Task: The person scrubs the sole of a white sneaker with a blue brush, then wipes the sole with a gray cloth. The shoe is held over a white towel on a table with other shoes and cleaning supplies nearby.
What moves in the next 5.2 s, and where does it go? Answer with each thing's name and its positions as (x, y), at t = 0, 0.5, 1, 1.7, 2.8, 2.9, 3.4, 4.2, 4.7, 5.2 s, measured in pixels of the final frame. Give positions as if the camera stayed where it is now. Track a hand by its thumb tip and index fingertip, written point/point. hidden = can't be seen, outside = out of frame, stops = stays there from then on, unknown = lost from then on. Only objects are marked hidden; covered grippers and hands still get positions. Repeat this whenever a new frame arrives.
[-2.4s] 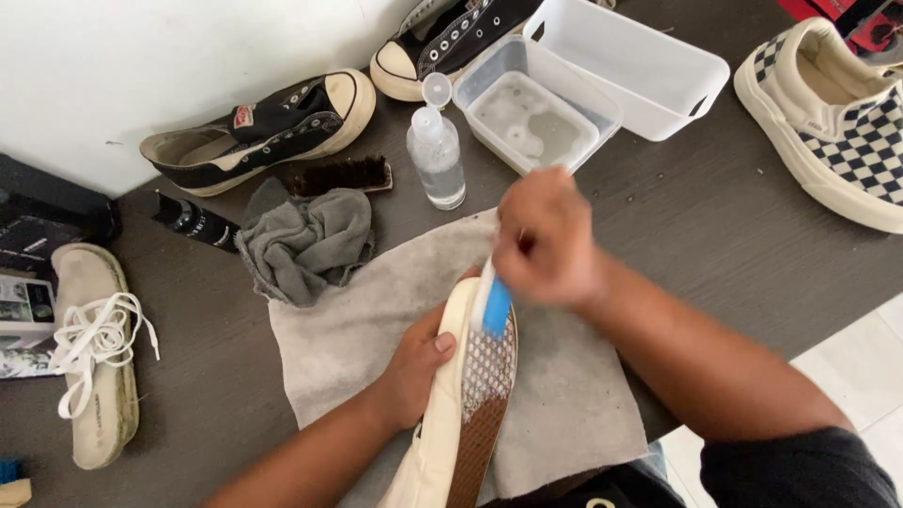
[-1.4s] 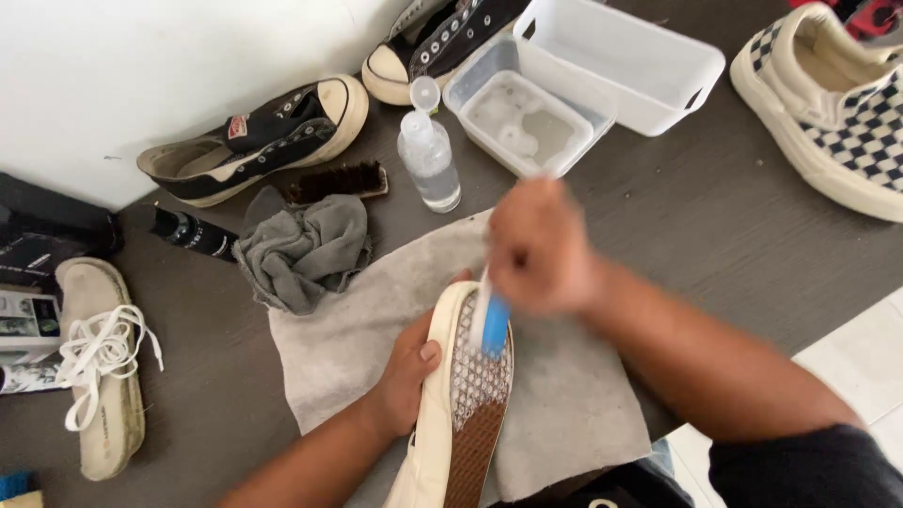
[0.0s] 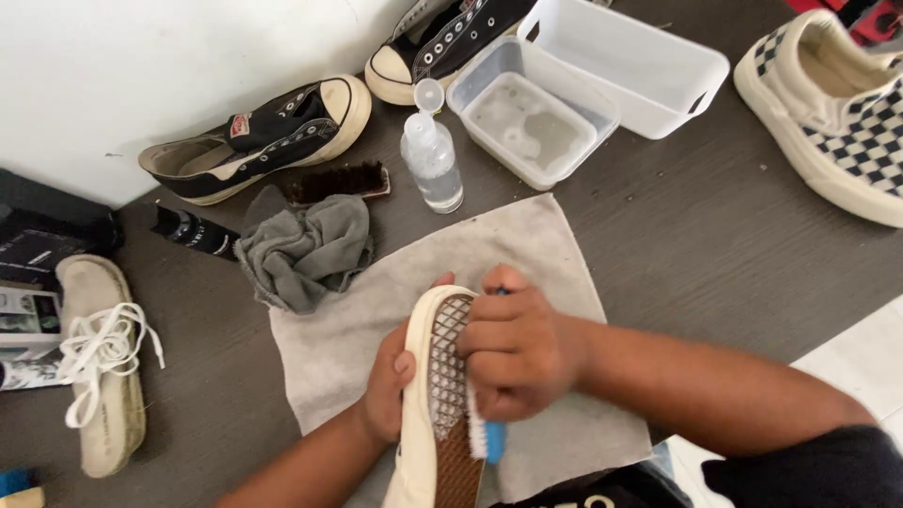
white sneaker with brown sole: (437, 416) (441, 413) (435, 413) (444, 418) (452, 421) (448, 422) (458, 411) (445, 411) (451, 406) (444, 404)
blue brush with red handle: (485, 428) (496, 343) (492, 434) (494, 364) (508, 334) (507, 384) (512, 305) (506, 403) (507, 329) (505, 395)
left hand: (410, 358)/(448, 283) (401, 354)/(438, 276) (406, 353)/(444, 278) (421, 350)/(455, 282) (445, 352)/(477, 286) (442, 348)/(471, 282) (451, 347)/(475, 280) (443, 345)/(469, 278) (437, 343)/(468, 274) (425, 340)/(455, 274)
right hand: (470, 375)/(490, 374) (506, 272)/(516, 283) (474, 404)/(496, 395) (492, 306)/(500, 313) (499, 281)/(528, 272) (503, 353)/(511, 338) (515, 241)/(535, 245) (485, 365)/(502, 357) (506, 266)/(531, 273) (489, 366)/(510, 363)

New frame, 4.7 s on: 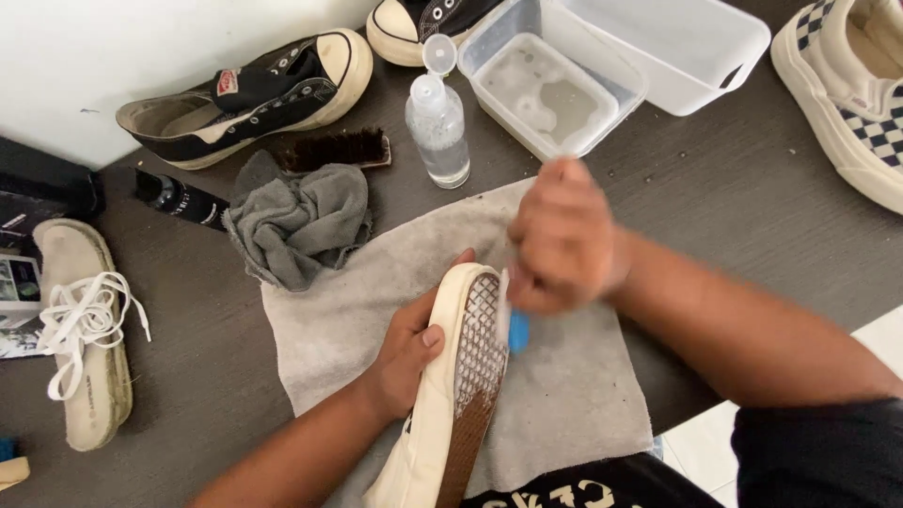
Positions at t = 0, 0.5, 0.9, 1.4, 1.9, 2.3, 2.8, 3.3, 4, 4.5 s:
blue brush with red handle: (515, 322) (510, 391) (508, 321) (493, 392) (500, 320) (484, 403) (498, 316) (475, 446) (490, 386) (481, 414)
left hand: (439, 334)/(472, 259) (427, 331)/(459, 258) (443, 336)/(473, 267) (442, 337)/(472, 267) (444, 334)/(471, 266) (449, 336)/(482, 282) (453, 333)/(474, 267) (448, 330)/(472, 259) (449, 325)/(479, 277) (453, 328)/(483, 282)
right hand: (516, 254)/(543, 263) (494, 360)/(516, 357) (524, 243)/(538, 260) (484, 326)/(508, 331) (512, 241)/(522, 260) (489, 317)/(508, 338) (507, 242)/(530, 255) (464, 400)/(483, 384) (474, 250)/(480, 243) (504, 243)/(517, 250)

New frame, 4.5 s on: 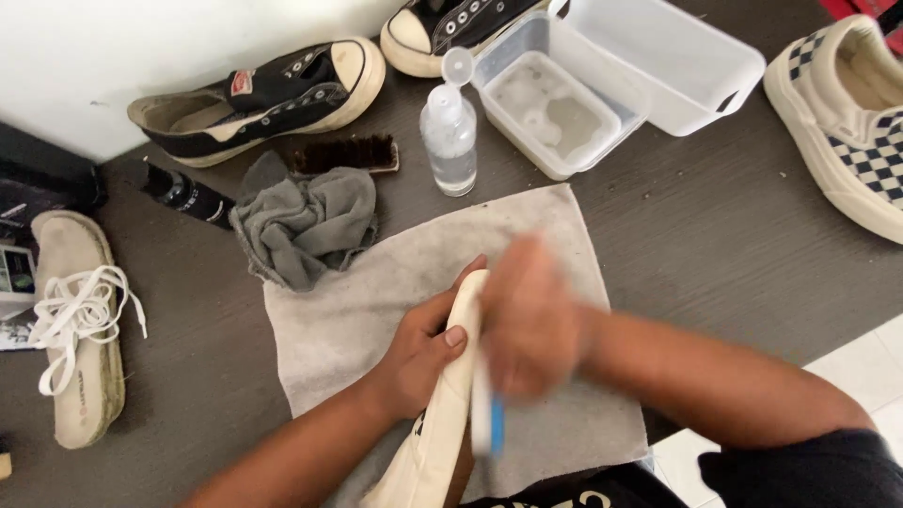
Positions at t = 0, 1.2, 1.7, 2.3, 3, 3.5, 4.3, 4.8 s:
blue brush with red handle: (490, 413) (503, 322) (490, 417) (482, 451) (493, 420) (500, 340) (493, 406) (500, 342)
left hand: (462, 329)/(489, 286) (460, 331)/(485, 280) (461, 338)/(486, 279) (470, 317)/(484, 261) (455, 335)/(477, 267) (449, 334)/(474, 259) (440, 336)/(468, 263) (437, 336)/(467, 265)
right hand: (518, 246)/(529, 254) (533, 240)/(529, 256) (505, 297)/(503, 295) (473, 405)/(480, 384) (484, 374)/(493, 362) (529, 255)/(511, 277) (486, 350)/(502, 348) (526, 265)/(518, 279)

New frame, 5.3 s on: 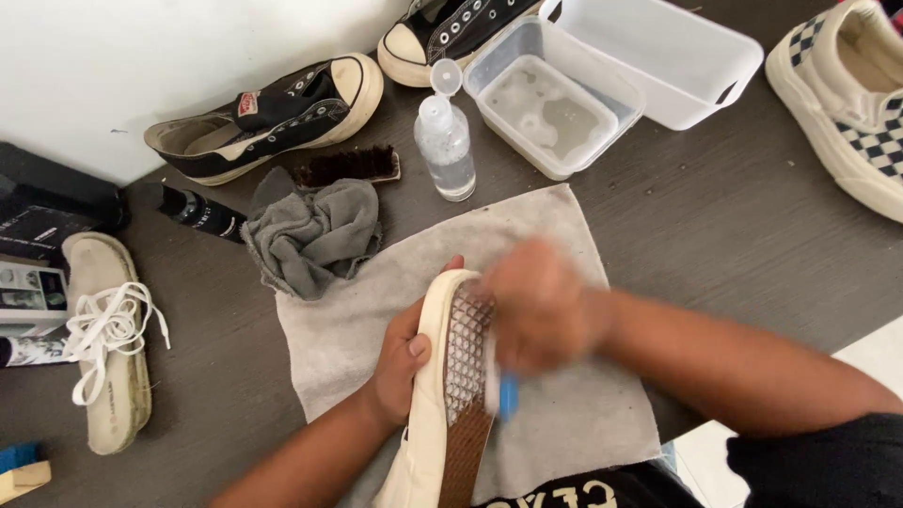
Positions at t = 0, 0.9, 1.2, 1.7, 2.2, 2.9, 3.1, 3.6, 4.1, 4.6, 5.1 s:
white sneaker with brown sole: (442, 402) (443, 402) (443, 402) (455, 409) (446, 412) (449, 407) (431, 389) (392, 364) (422, 366) (430, 377) (417, 377)
blue brush with red handle: (504, 385) (500, 419) (503, 416) (517, 311) (503, 397) (502, 365) (530, 296) (515, 215) (448, 272) (486, 289) (486, 289)
gray cloth: (312, 236) (312, 236) (312, 236) (312, 236) (312, 236) (312, 236) (312, 236) (312, 236) (312, 236) (285, 255) (192, 206)
left hand: (429, 338)/(460, 265) (427, 341)/(461, 266) (427, 339)/(459, 264) (439, 349)/(475, 275) (445, 348)/(478, 274) (445, 336)/(478, 266) (391, 316)/(449, 250) (346, 261)/(420, 241) (395, 267)/(435, 265) (425, 280)/(436, 275) (398, 284)/(444, 238)
right hand: (511, 307)/(513, 325) (486, 368)/(521, 369) (492, 380)/(517, 366) (540, 241)/(538, 253) (501, 324)/(520, 340) (503, 304)/(522, 307) (534, 228)/(562, 246) (552, 219)/(551, 221) (441, 276)/(441, 238) (297, 256)/(242, 227) (278, 211)/(181, 62)

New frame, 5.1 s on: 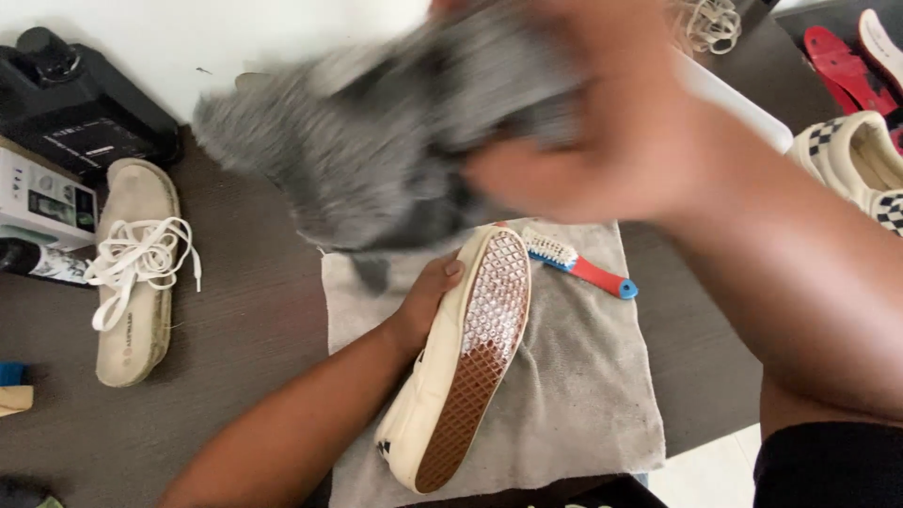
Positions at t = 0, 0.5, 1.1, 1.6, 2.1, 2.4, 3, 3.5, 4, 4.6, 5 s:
white sneaker with brown sole: (460, 360) (461, 358) (449, 381) (448, 349) (453, 355) (453, 354) (454, 356) (455, 358) (451, 350) (460, 349) (451, 346)
gray cloth: (395, 141) (567, 153) (501, 241) (496, 342) (534, 259) (488, 258) (531, 356) (501, 315) (526, 377) (500, 251) (524, 337)
left hand: (465, 267)/(502, 237) (461, 266)/(502, 229) (455, 267)/(472, 260) (449, 260)/(486, 218) (442, 268)/(472, 248) (438, 260)/(465, 243) (458, 263)/(489, 223) (453, 262)/(478, 226) (457, 262)/(483, 221) (448, 256)/(476, 236) (468, 253)/(496, 242)
right hand: (478, 160)/(457, 20) (557, 186)/(549, 161) (482, 327)/(448, 290) (526, 457)/(466, 424) (532, 253)/(531, 197) (476, 290)/(474, 239) (552, 380)/(535, 328) (481, 340)/(476, 289) (515, 492)/(475, 402) (471, 245)/(491, 230) (471, 471)/(482, 459)

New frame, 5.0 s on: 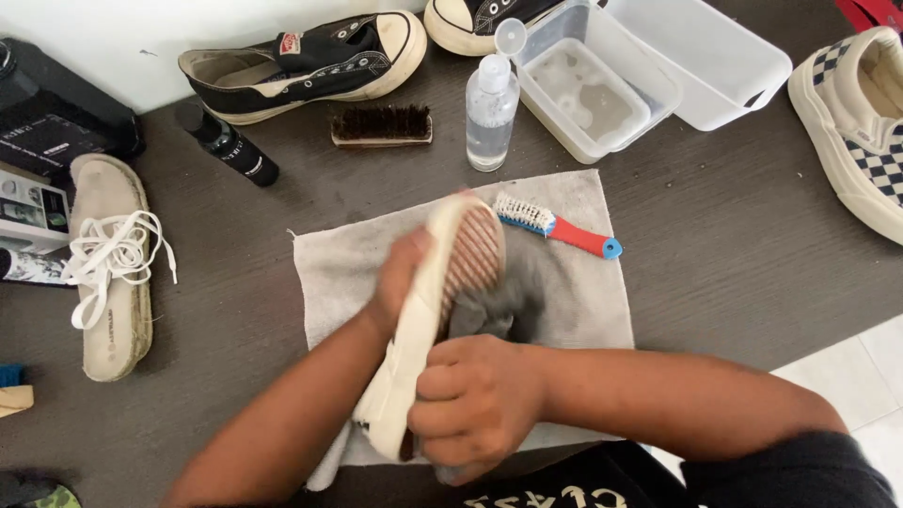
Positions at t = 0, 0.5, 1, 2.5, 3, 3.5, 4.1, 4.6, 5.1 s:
white sneaker with brown sole: (425, 325) (430, 329) (423, 337) (430, 337) (436, 341) (425, 341) (433, 339) stops
gray cloth: (487, 313) (488, 258) (494, 246) (511, 209) (535, 214) (510, 273) (546, 228) (483, 256) (478, 266)
left hand: (433, 228)/(467, 213) (453, 222)/(492, 211) (436, 242)/(458, 260) (449, 238)/(482, 242) (439, 249)/(487, 211) (439, 255)/(468, 242) (420, 240)/(444, 257) (455, 234)/(467, 257) (464, 244)/(465, 261)
right hand: (430, 454)/(446, 439) (464, 266)/(488, 243) (428, 322)/(462, 304) (456, 298)/(485, 286) (516, 267)/(527, 248) (456, 402)/(481, 380) (573, 238)/(563, 214) (465, 294)/(476, 291) (475, 323)/(501, 327)

